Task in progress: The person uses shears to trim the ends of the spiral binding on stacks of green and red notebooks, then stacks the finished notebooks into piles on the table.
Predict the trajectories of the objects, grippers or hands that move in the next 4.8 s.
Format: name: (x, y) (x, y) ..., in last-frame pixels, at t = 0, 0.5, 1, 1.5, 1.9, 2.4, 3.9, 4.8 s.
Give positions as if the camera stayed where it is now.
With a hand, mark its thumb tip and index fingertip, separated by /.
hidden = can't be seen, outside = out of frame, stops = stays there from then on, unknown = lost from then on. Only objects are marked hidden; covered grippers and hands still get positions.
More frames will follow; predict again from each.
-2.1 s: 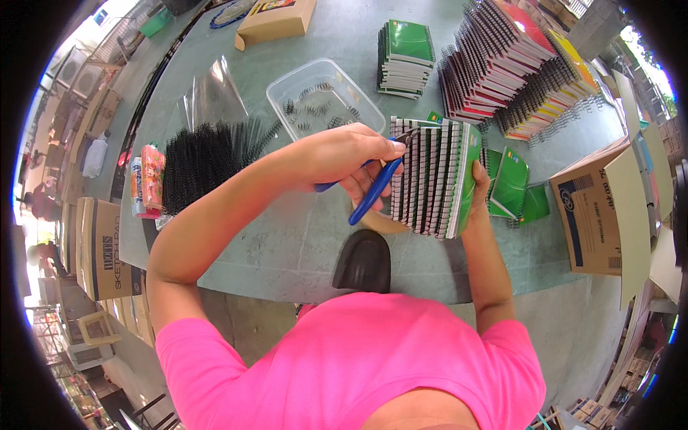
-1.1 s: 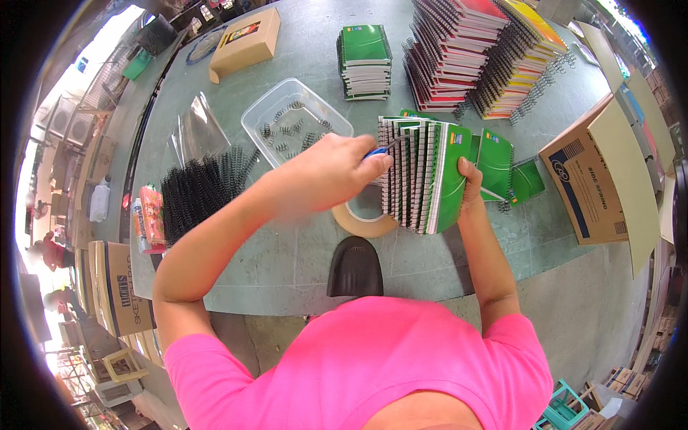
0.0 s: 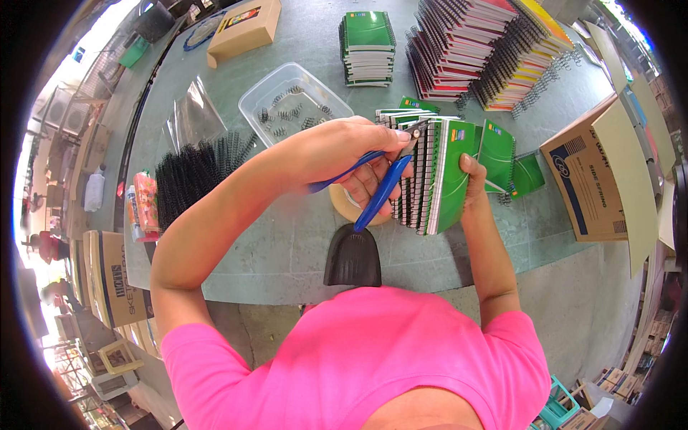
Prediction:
blue-handled cutters: (385, 172) (306, 183) (278, 218) stops
thick bundle of green spiral notebooks: (432, 174) (442, 170) (423, 176) (416, 182) (427, 174) (396, 171) (366, 22) (368, 24)
single green spiral notebook: (419, 105) (419, 105) (419, 105) (419, 105) (419, 105) (419, 105) (419, 105) (413, 127)
left hand: (401, 138)/(399, 178) (310, 199)/(302, 179) (388, 171)/(387, 173) (369, 168)/(360, 166) (408, 170)/(385, 143) (390, 217)/(348, 112) outside (408, 128)/(394, 117)
right hand: (466, 158)/(423, 144) (475, 155)/(435, 140) (473, 166)/(431, 148) (465, 170)/(431, 161) (468, 155)/(427, 153) (409, 211)/(433, 124) outside/(370, 9) (443, 86)/(429, 73)

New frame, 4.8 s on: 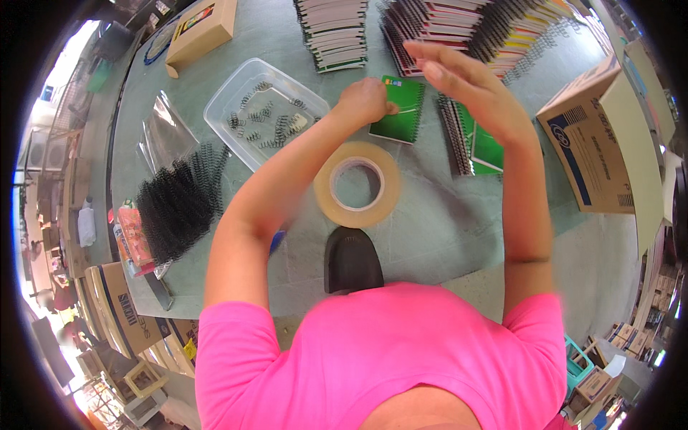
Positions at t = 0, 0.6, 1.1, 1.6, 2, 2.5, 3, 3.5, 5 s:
single green spiral notebook: (398, 109) (408, 133) (393, 138) (361, 73) outside stops
bundle of green spiral notebooks: (471, 138) (471, 138) (471, 138) (471, 138) (471, 138) (471, 138) (465, 135) (468, 138) (456, 133)
single green spiral notebook: (527, 148) (527, 148) (527, 148) (527, 148) (527, 148) (527, 148) (527, 148) (524, 167) hidden
left hand: (391, 109)/(375, 98) (394, 139)/(391, 127) (374, 128)/(361, 108) (330, 75)/(298, 38) outside outside (465, 110)/(459, 114) (459, 117)/(447, 116) (441, 167)/(420, 93)
right hand: (430, 68)/(411, 50) (434, 120)/(431, 107) (418, 88)/(421, 75) (376, 87)/(377, 57) outside (415, 8)/outside (474, 123)/(485, 114) (523, 154)/(520, 133) (450, 157)/(474, 88)

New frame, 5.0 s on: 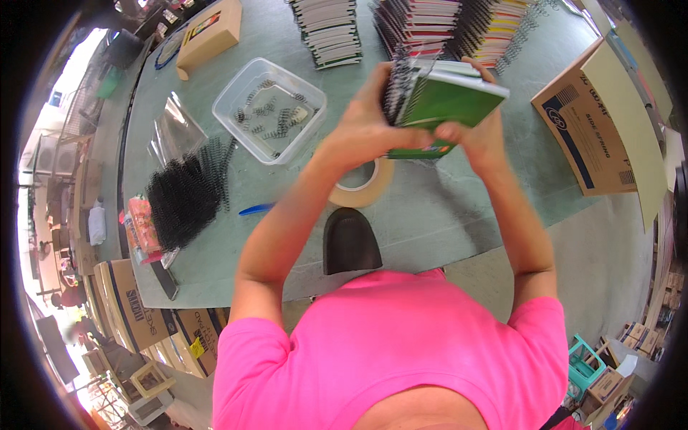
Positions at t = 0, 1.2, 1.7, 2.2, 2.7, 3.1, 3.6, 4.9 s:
blue-handled cutters: (260, 210) (264, 218) (257, 178) (241, 131) (248, 131) (239, 122) (242, 127) (248, 123)
bundle of green spiral notebooks: (439, 105) (413, 117) (368, 125) (350, 126) (338, 128) (330, 121) stops
left hand: (428, 140)/(405, 76) (295, 236)/(286, 187) (286, 192)/(275, 171) (254, 141)/(252, 116) (253, 145)/(253, 126) (246, 132)/(245, 107) (247, 137)/(249, 118) (251, 139)/(254, 115)
right hand: (434, 128)/(457, 68) (447, 101)/(413, 100) (379, 98)/(335, 121) (373, 85)/(338, 111) (357, 89)/(335, 109) (346, 84)/(328, 102) (350, 84)/(331, 106) (344, 90)/(327, 108)

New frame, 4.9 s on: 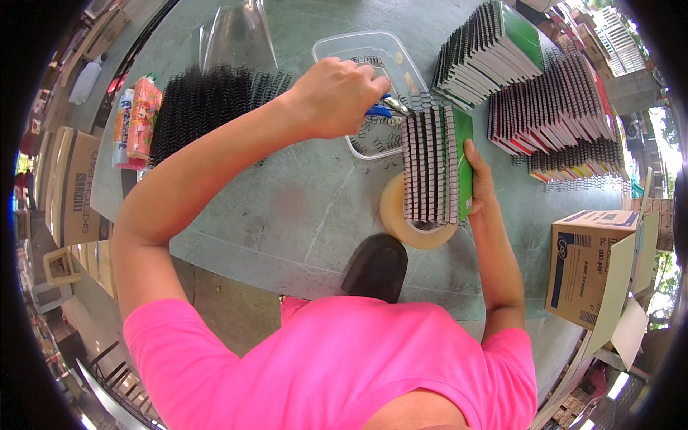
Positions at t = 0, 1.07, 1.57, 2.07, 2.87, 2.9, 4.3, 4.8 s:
blue-handled cutters: (382, 106) (391, 95) (381, 95) (391, 96) (381, 103) (378, 101) (423, 147) (426, 205)
bundle of green spiral notebooks: (437, 163) (434, 163) (429, 162) (434, 163) (430, 165) (431, 165) (467, 196) (468, 210)
left hand: (351, 113)/(370, 93) (361, 99)/(390, 73) (359, 100)/(375, 78) (363, 99)/(389, 73) (371, 126)/(370, 106) (368, 123)/(366, 103) (419, 172)/(410, 143) (449, 170)/(434, 184)
right hand: (466, 141)/(434, 139) (464, 140)/(432, 139) (457, 139)/(428, 139) (459, 142)/(429, 140) (459, 143)/(428, 142) (460, 143)/(428, 142) (506, 187)/(474, 165) (511, 204)/(477, 178)

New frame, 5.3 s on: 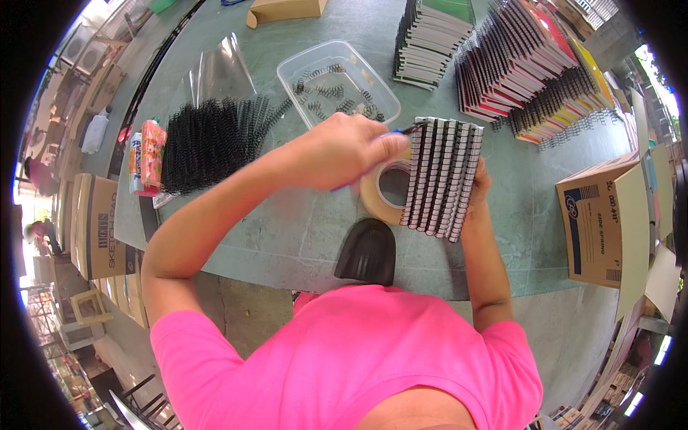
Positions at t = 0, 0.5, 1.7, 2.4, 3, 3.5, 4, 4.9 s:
blue-handled cutters: (393, 135) (386, 170) (407, 136) (408, 142) (298, 188) (298, 188) (298, 188) (310, 190)
bundle of green spiral notebooks: (442, 177) (439, 177) (440, 173) (434, 179) (431, 172) (485, 135) (453, 168) (432, 153)
left hand: (400, 135)/(384, 156) (409, 134)/(392, 161) (414, 143)/(385, 146) (404, 163)/(391, 126) (376, 197)/(387, 141) (455, 181)/(430, 117) (442, 215)/(427, 138) (299, 206)/(311, 183)
right hand: (484, 162)/(447, 146) (484, 161)/(443, 147) (468, 159)/(435, 149) (468, 160)/(432, 151) (420, 194)/(425, 143) (508, 196)/(507, 150) (430, 202)/(477, 149) (466, 138)/(426, 133)

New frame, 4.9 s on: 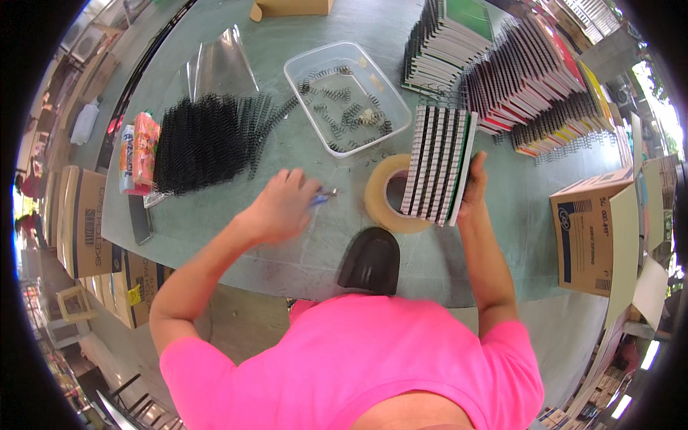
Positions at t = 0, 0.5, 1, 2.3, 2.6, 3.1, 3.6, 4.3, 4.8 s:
blue-handled cutters: (318, 198) (339, 109) (328, 99) (341, 97) (341, 100) (348, 97) (347, 93) (337, 140) (383, 127)
bundle of green spiral notebooks: (440, 166) (426, 166) (415, 152) (413, 153) (412, 153) (411, 151) (411, 151) (431, 161) (442, 173)
left hand: (302, 212)/(315, 189) (329, 121)/(341, 95) (313, 114)/(329, 90) (326, 108)/(346, 83) (325, 113)/(341, 91) (330, 112)/(341, 91) (339, 105)/(354, 82) (360, 129)/(362, 154) (378, 140)/(365, 123)
right hand: (474, 153)/(434, 145) (453, 147)/(419, 144) (440, 134)/(411, 135) (439, 136)/(410, 136) (436, 133)/(409, 134) (435, 134)/(408, 135) (434, 134)/(407, 135) (462, 144)/(428, 138) (475, 161)/(444, 150)

